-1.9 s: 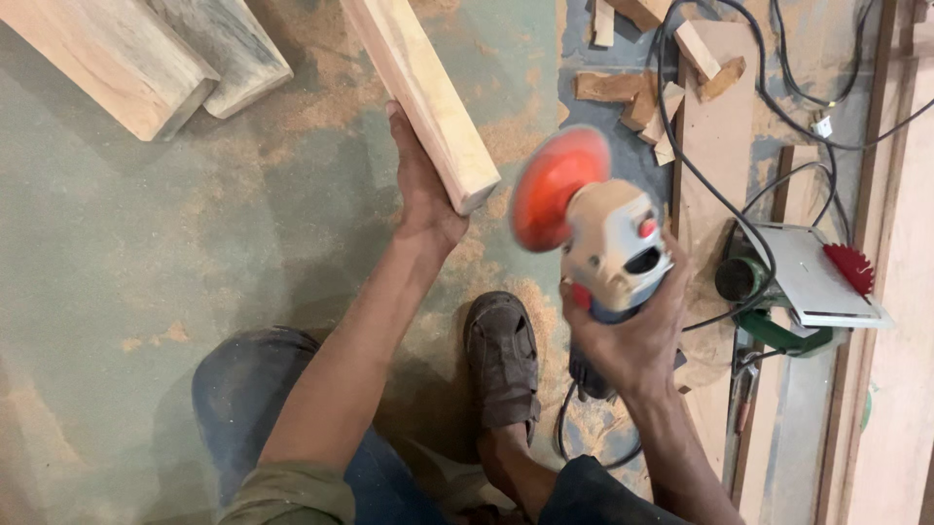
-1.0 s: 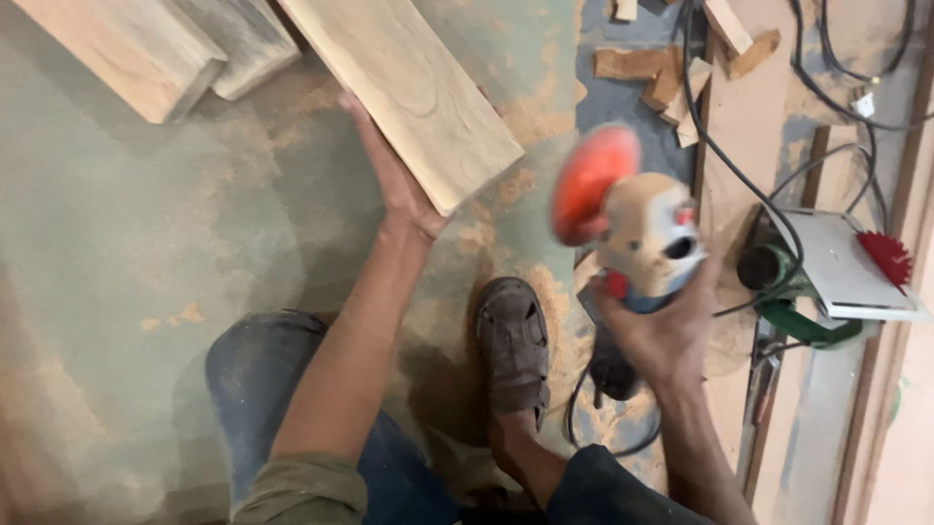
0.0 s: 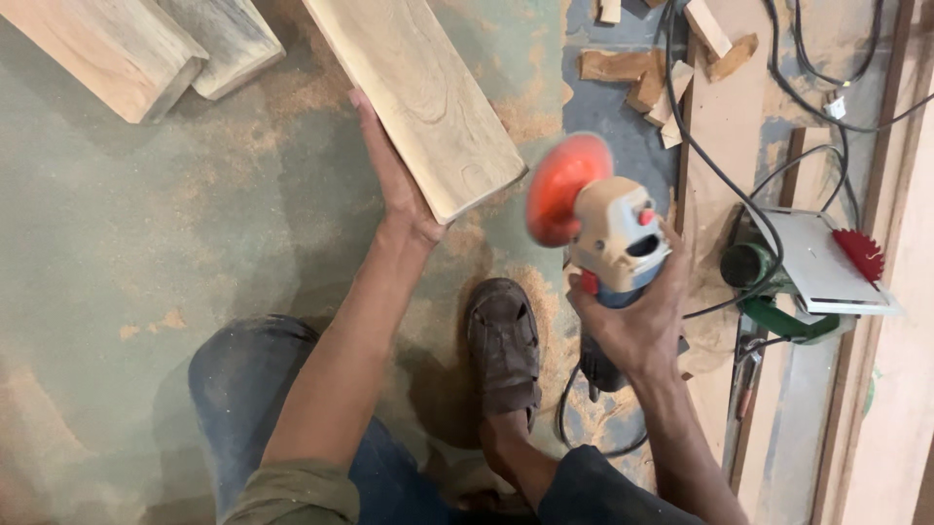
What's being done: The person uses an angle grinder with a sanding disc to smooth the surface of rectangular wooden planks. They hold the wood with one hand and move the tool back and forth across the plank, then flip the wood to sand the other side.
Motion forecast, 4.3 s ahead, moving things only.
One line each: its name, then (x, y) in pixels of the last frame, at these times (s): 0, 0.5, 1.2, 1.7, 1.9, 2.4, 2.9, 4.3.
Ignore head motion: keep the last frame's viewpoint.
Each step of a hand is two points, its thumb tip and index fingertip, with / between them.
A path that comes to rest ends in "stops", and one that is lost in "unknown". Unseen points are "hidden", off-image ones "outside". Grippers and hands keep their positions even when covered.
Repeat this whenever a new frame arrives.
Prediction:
angle grinder with orange sanding disc: (613, 245) (529, 274) (533, 281) (666, 242) (654, 248) (590, 239) (607, 235) (632, 241)
pale wooden plank: (414, 90) (413, 89) (417, 82) (408, 67) (394, 66) (406, 75) (403, 66) outside
left hand: (350, 102)/(411, 75) (352, 99)/(413, 66) (350, 98)/(438, 68) (359, 101)/(400, 85) (411, 110)/(415, 139) (382, 103)/(415, 98) (382, 103)/(411, 88) (279, 41)/(350, 64)
right hand: (578, 279)/(657, 217) (518, 316)/(575, 244) (525, 325)/(583, 252) (625, 266)/(691, 236) (609, 276)/(675, 235) (551, 282)/(636, 213) (565, 271)/(650, 209) (586, 264)/(656, 226)

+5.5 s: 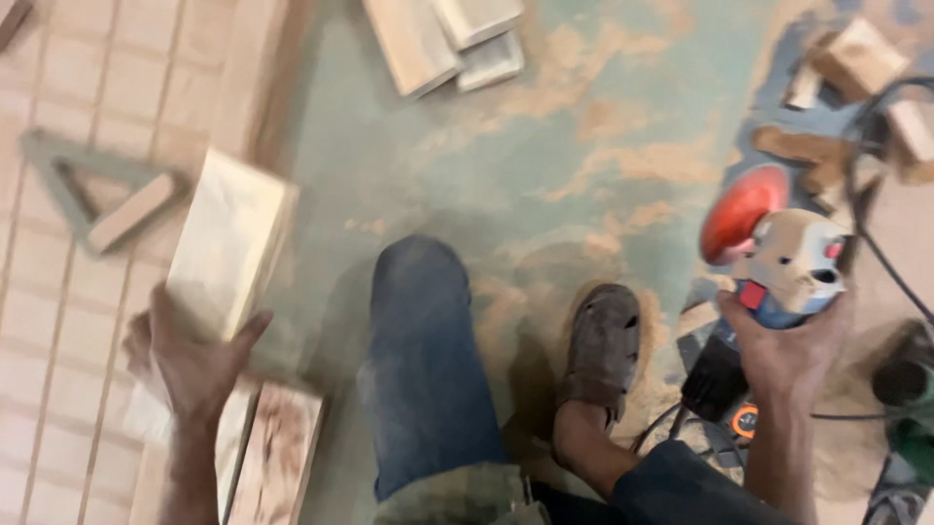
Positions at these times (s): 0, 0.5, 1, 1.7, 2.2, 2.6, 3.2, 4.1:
angle grinder with orange sanding disc: (779, 277) (824, 325) (789, 297) (777, 283) (635, 200) (599, 183) (868, 228) (532, 218)
wooden plank with pinkish grain: (228, 248) (541, 164) (570, 178) (559, 121) (606, 117) (611, 123) (597, 137) (589, 126)
left hand: (269, 326)/(184, 283) (499, 147)/(513, 174) (495, 228)/(483, 212) (482, 157)/(467, 145) (522, 182)/(512, 146) (519, 182)/(510, 150) (508, 154)/(490, 116) (485, 136)/(490, 142)
right hand: (724, 300)/(807, 275) (761, 331)/(844, 329) (732, 308)/(818, 287) (718, 298)/(802, 270) (610, 254)/(689, 178) (593, 228)/(660, 155) (815, 252)/(899, 237) (537, 256)/(576, 175)

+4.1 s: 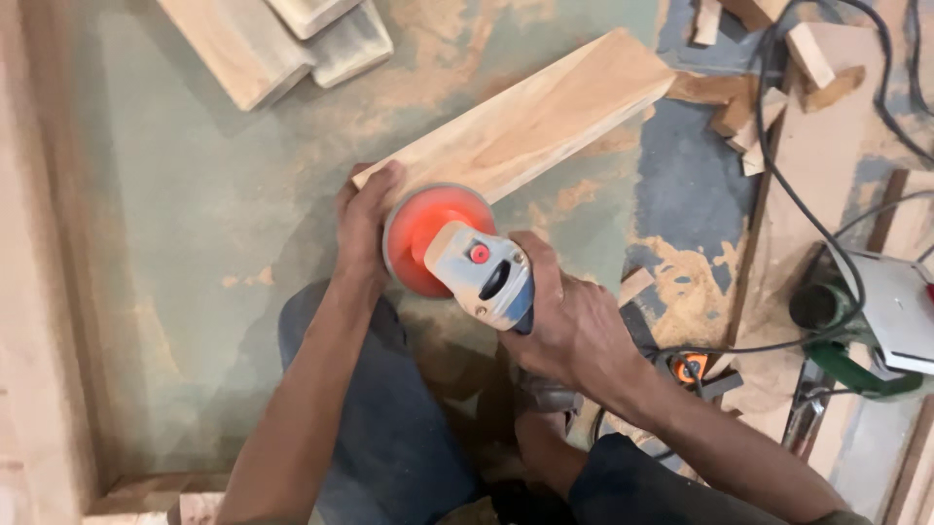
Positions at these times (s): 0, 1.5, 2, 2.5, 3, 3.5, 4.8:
angle grinder with orange sanding disc: (479, 274) (702, 220) (485, 217) (738, 125) (729, 205) (496, 268) (791, 236)
wooden plank with pinkish grain: (514, 134) (528, 134) (546, 130) (516, 147) (517, 134) (522, 118) (573, 79)
left hand: (390, 164)/(396, 164) (445, 212)/(414, 172) (441, 225)/(424, 171) (439, 216)/(411, 175) (407, 167)/(374, 135) (390, 154)/(392, 149) (532, 210)/(472, 149)
right hand: (495, 313)/(519, 216) (656, 266)/(730, 193) (509, 273)/(531, 160) (700, 172)/(780, 120) (691, 242)/(768, 191) (513, 312)/(539, 219) (753, 262)/(797, 226)

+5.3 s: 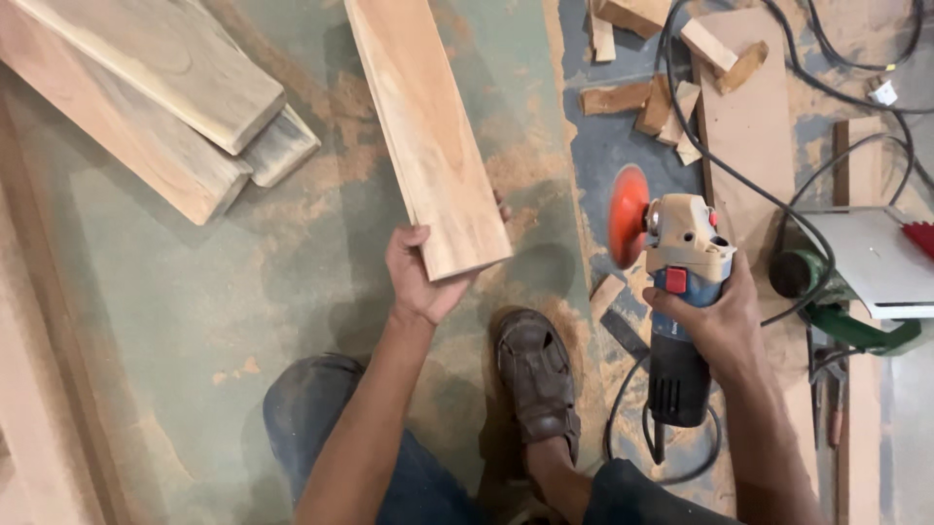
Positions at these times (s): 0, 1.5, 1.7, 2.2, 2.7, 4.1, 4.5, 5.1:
angle grinder with orange sanding disc: (683, 262) (655, 269) (613, 275) (591, 285) (646, 277) (609, 264) (672, 270) (580, 276)
wooden plank with pinkish grain: (426, 128) (455, 138) (451, 138) (461, 139) (449, 119) (436, 125) (425, 130) (405, 139)
left hand: (422, 226)/(470, 177) (417, 185)/(478, 148) (414, 181)/(485, 151) (418, 178)/(491, 152) (417, 178)/(487, 149) (403, 178)/(472, 149) (445, 178)/(449, 193) (380, 174)/(440, 152)
right hand: (650, 294)/(692, 245) (616, 306)/(691, 245) (582, 315)/(654, 250) (573, 326)/(634, 258) (614, 323)/(689, 259) (584, 311)/(655, 243) (630, 304)/(706, 259) (556, 320)/(632, 243)

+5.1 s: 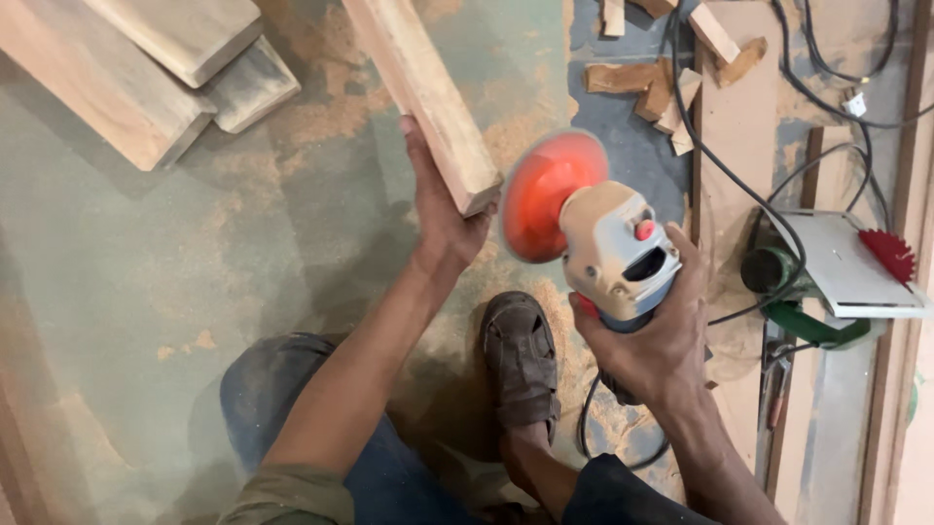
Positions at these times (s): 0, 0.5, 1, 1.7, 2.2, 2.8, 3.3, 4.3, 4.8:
angle grinder with orange sanding disc: (613, 255) (627, 234) (614, 235) (658, 233) (623, 248) (565, 247) (604, 240) (570, 256) (606, 230)
wooden plank with pinkish grain: (423, 95) (422, 94) (424, 94) (402, 90) (399, 102) (406, 109) stops
left hand: (397, 130)/(456, 115) (396, 126)/(462, 121) (397, 130)/(450, 116) (454, 134)/(466, 134) (343, 134)/(418, 103) (353, 141)/(423, 110) (353, 140)/(417, 107) (355, 136)/(429, 102) (353, 134)/(425, 104)
right hand: (581, 299)/(673, 224) (583, 274)/(668, 210) (576, 277)/(660, 210) (607, 272)/(690, 220) (583, 296)/(657, 231) (556, 295)/(620, 225) (576, 283)/(647, 222) (549, 297)/(615, 229) (577, 274)/(650, 208)

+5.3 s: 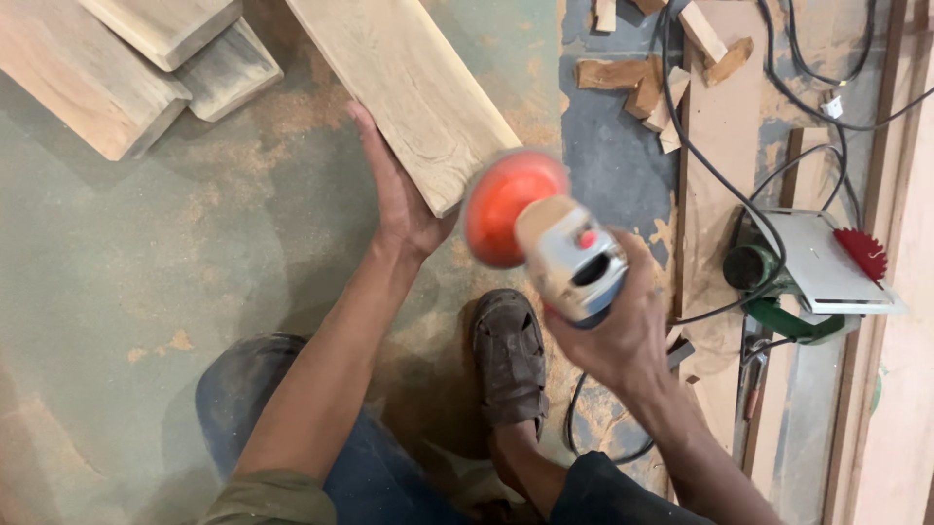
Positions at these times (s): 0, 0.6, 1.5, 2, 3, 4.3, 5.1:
angle grinder with orange sanding disc: (566, 257) (617, 232) (664, 235) (610, 256) (539, 255) (564, 236) (638, 229)
wooden plank with pinkish grain: (404, 90) (410, 92) (398, 85) (389, 89) (408, 89) (398, 80) outside
left hand: (347, 119)/(424, 84) (347, 122)/(419, 90) (389, 126)/(399, 144) (361, 121)/(395, 116) (369, 104)/(413, 102) (366, 106)/(406, 102) outside/(19, 9)
right hand: (549, 304)/(618, 231) (582, 274)/(659, 211) (620, 263)/(688, 227) (576, 297)/(662, 231) (514, 301)/(587, 228) (526, 276)/(604, 212) (593, 259)/(663, 215)

